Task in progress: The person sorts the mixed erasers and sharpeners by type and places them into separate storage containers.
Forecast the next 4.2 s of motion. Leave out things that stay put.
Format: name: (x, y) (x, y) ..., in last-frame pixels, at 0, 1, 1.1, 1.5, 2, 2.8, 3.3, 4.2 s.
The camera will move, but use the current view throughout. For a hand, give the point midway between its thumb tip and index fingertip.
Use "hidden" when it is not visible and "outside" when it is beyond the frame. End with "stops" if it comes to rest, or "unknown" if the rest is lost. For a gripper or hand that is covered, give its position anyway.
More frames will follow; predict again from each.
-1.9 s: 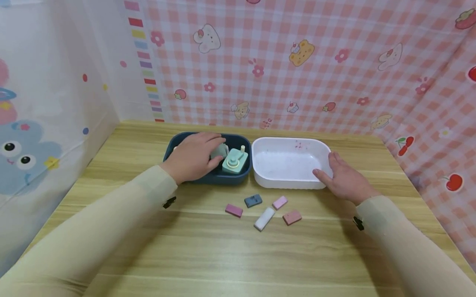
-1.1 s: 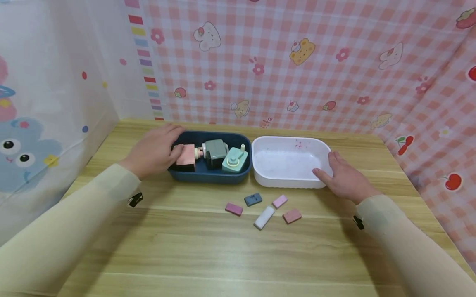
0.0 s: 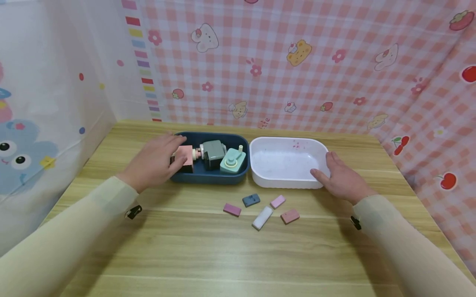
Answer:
left hand: (188, 149) (203, 166) (205, 169) (214, 179) (227, 196) (237, 219) stops

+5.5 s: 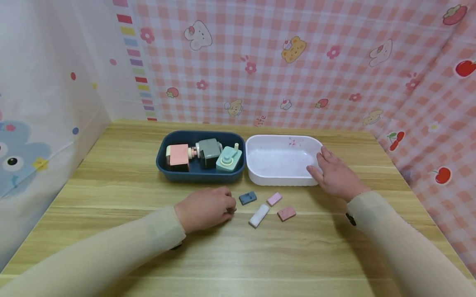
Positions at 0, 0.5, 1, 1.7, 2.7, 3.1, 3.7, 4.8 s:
left hand: (231, 213) (234, 211) (238, 202) (249, 183) (259, 162) (261, 160) (264, 161) (265, 163)

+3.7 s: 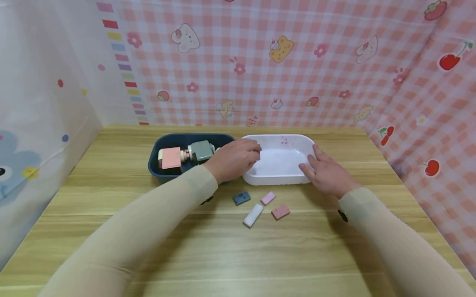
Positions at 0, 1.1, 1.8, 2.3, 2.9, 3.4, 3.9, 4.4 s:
left hand: (256, 160) (257, 163) (253, 184) (241, 199) (240, 200) (242, 197) (241, 203) (241, 204)

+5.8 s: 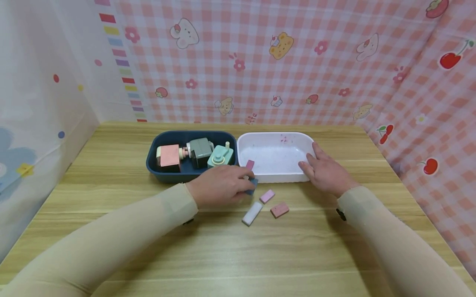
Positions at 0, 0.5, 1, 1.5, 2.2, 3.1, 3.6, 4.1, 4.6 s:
dark blue eraser: (251, 187) (254, 179) (256, 171) (258, 163) (260, 158) (261, 155) (262, 154) (263, 153) (263, 169)
left hand: (249, 191) (251, 184) (253, 175) (256, 168) (258, 163) (260, 160) (261, 158) stops

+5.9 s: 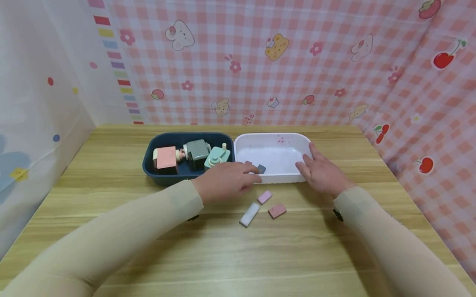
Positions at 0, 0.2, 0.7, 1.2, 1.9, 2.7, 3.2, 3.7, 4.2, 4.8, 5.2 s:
long white eraser: (250, 214) (250, 214) (250, 214) (250, 214) (250, 215) (251, 215) (250, 216) (250, 215) (251, 213) (254, 200) (254, 190)
left hand: (255, 184) (253, 191) (248, 209) (246, 215) (246, 215) (247, 216) (247, 216) (248, 217) (248, 215) (251, 204) (253, 194)

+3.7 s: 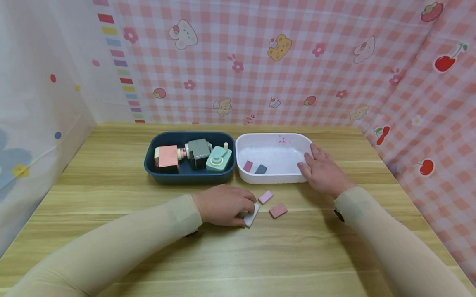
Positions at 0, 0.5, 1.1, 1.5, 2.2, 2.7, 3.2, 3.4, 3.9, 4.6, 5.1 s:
long white eraser: (251, 214) (252, 213) (255, 200) (256, 190) (255, 174) (253, 167) (253, 163) (253, 162) (253, 159) stops
left hand: (249, 217) (249, 215) (253, 204) (254, 194) (254, 179) (252, 173) (252, 169) (252, 167) (253, 164) (255, 161) (255, 160)

